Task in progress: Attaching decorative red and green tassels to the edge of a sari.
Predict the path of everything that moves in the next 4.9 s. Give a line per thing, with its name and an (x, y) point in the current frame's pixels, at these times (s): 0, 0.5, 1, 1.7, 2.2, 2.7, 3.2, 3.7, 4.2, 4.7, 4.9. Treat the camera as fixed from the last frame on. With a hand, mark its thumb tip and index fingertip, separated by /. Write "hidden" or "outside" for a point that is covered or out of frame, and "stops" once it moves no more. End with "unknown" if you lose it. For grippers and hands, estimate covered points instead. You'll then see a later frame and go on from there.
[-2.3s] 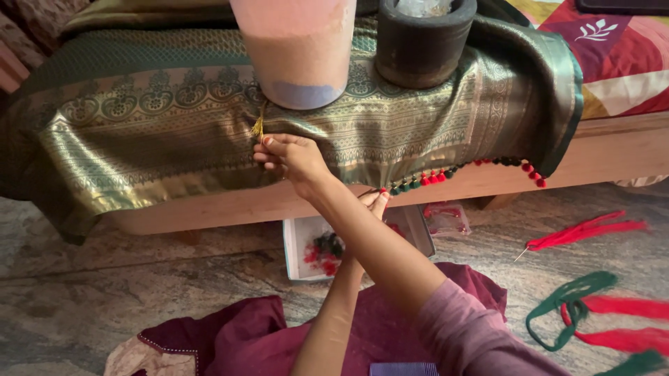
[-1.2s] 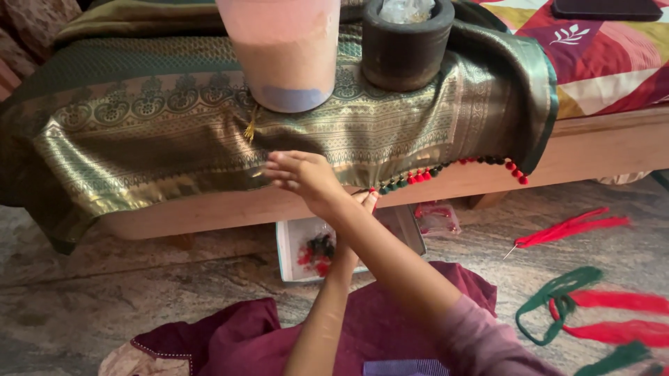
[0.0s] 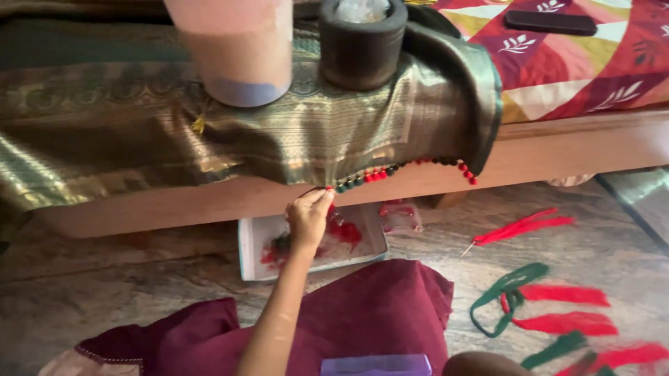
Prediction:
green and gold silk sari: (256, 127) (256, 121) (257, 125) (268, 127) (267, 126) (261, 127) (269, 131) (269, 129) (277, 127) stops
red thread bunch with needle: (331, 211) (327, 201) (329, 201) (330, 203) (328, 204) (328, 204) (334, 205) (333, 203) (339, 206) stops
strand of gold thread: hidden hidden outside outside outside (405, 246) (349, 184) (338, 185) stops
left hand: (332, 191)/(332, 191) (326, 185)/(328, 185) (328, 185)/(328, 185) (330, 185)/(331, 186) (327, 187)/(329, 186) (327, 187)/(329, 187) (333, 188)/(337, 188) (334, 188)/(341, 191) (345, 192)/(346, 191) stops

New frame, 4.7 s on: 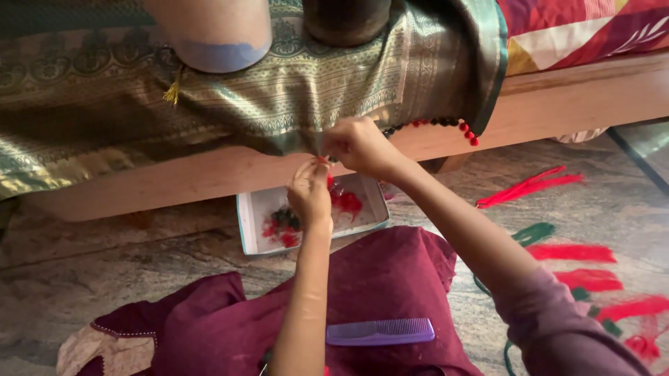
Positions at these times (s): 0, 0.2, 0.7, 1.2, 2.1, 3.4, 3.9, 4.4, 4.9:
left hand: (326, 160)/(326, 160) (322, 164)/(329, 158) (321, 164)/(324, 164) (318, 162)/(317, 164) (320, 163)/(318, 163) (326, 163)/(327, 162) (329, 161)/(329, 162) (339, 171)/(334, 164) (324, 153)/(325, 151)
right hand: (328, 151)/(327, 150) (330, 167)/(327, 159) (329, 159)/(321, 157) (316, 150)/(313, 151) (305, 153)/(306, 151) (339, 161)/(335, 152) (338, 155)/(336, 155) stops

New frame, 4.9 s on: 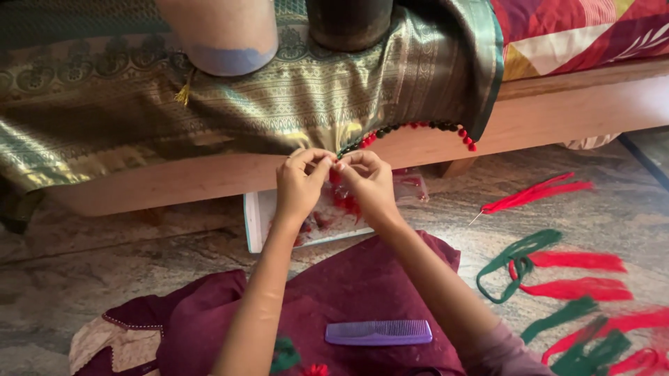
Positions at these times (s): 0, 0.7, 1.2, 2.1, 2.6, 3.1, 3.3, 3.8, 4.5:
red thread bunch with needle: (334, 176) (340, 196) (333, 178) (332, 174) stops
right hand: (341, 163)/(340, 162) (343, 164)/(338, 154) (337, 166)/(335, 156) (336, 163)/(334, 154) (337, 166)/(338, 155) (342, 161)/(342, 162) (345, 162)/(345, 163) (345, 163)/(346, 163) (338, 152)/(339, 147)

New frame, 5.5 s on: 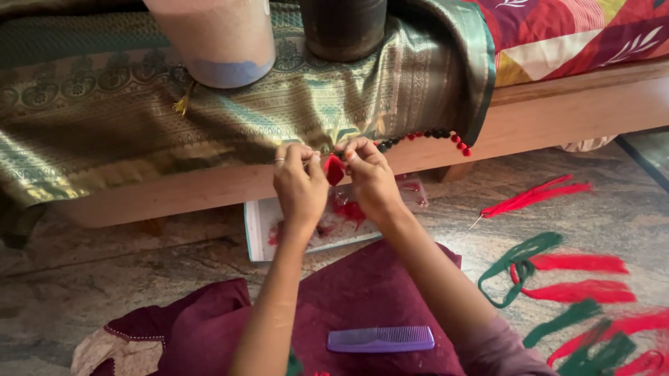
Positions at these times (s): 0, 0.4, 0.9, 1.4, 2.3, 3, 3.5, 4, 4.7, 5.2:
green and gold silk sari: (261, 113) (262, 116) (259, 113) (254, 108) (266, 102) (259, 101) (262, 102) (257, 99) (251, 109) (250, 111)
red thread bunch with needle: (333, 170) (333, 170) (333, 170) (330, 171) (341, 174) (335, 171) (336, 174) (343, 180) (334, 189) (331, 201)
large black-handled scissors: hidden hidden hidden outside outside (422, 243) (413, 237) (411, 238) (428, 218) (415, 193)
left hand: (314, 153)/(312, 157) (321, 145)/(332, 169) (319, 144)/(326, 165) (325, 170)/(324, 174) (321, 162)/(323, 163) (312, 165)/(313, 165) (314, 168)/(315, 169) (314, 169)/(312, 170) (326, 167)/(333, 174) (325, 179)/(338, 181)
right hand: (348, 152)/(350, 151) (347, 146)/(346, 147) (339, 153)/(341, 152) (332, 188)/(335, 182) outside/(425, 374) (421, 259)/(432, 267) (411, 247)/(426, 257) (411, 254)/(422, 263) (439, 251)/(460, 237) (439, 230)/(469, 206)

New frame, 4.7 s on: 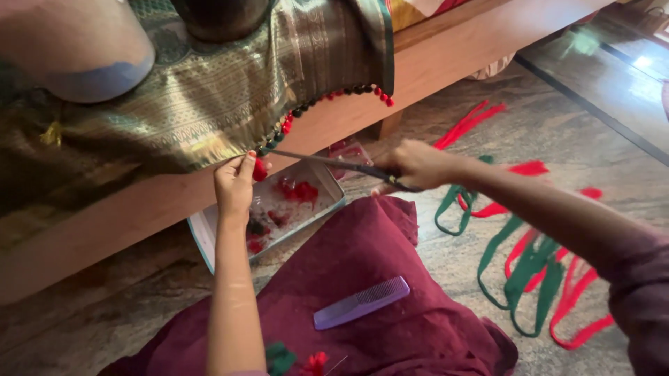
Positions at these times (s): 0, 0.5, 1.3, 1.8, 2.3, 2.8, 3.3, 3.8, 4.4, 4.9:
green and gold silk sari: (152, 115) (147, 116) (148, 120) (150, 122) (149, 117) (151, 117) (148, 118) (138, 110) stops
red thread bunch with needle: (259, 169) (259, 180) (257, 169) (263, 178) (263, 182) (265, 183) (264, 182) (253, 206) (264, 210) (265, 208)
large black-handled scissors: (350, 166) (336, 147) (347, 145) (343, 144) (334, 144) (333, 145) (334, 148) (365, 211) (407, 339) (407, 339)
left hand: (253, 154)/(263, 159) (254, 165)/(268, 164) (242, 155)/(253, 159) (255, 162)/(268, 164) (257, 169)/(272, 169) (259, 170)/(272, 170) (257, 169)/(270, 166) (245, 193)/(256, 191) (252, 200)/(261, 197) (253, 200)/(259, 198)
right hand: (377, 197)/(394, 180) (371, 178)/(392, 148) (381, 172)/(399, 144) (379, 174)/(393, 143) (365, 171)/(368, 141) (367, 165)/(370, 142) (365, 172)/(369, 149) (383, 237)/(388, 219) (295, 259)/(298, 233) (297, 220)/(302, 216)

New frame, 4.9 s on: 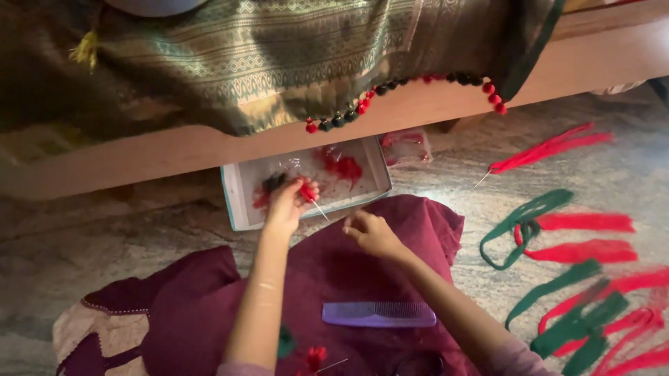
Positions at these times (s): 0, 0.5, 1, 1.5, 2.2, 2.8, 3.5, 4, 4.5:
green and gold silk sari: (199, 59) (199, 59) (199, 59) (233, 78) (239, 83) (238, 80) (235, 81) (232, 83) (238, 87)
red thread bunch with needle: (309, 194) (340, 244) (317, 319) stops
left hand: (299, 181)/(306, 181) (301, 186)/(303, 188) (309, 161)/(301, 158) (307, 144)/(319, 142) (330, 151)/(329, 152) (313, 147)/(326, 143) (324, 144)/(331, 145) (307, 143)/(311, 151) (310, 146)/(315, 148)
right hand: (343, 225)/(350, 221) (335, 260)/(335, 275) (337, 316)/(340, 323) (387, 159)/(376, 155) (444, 97)/(431, 100) (445, 98)/(435, 101) (344, 162)/(346, 161) (341, 150)/(335, 148) (338, 147)/(337, 148)

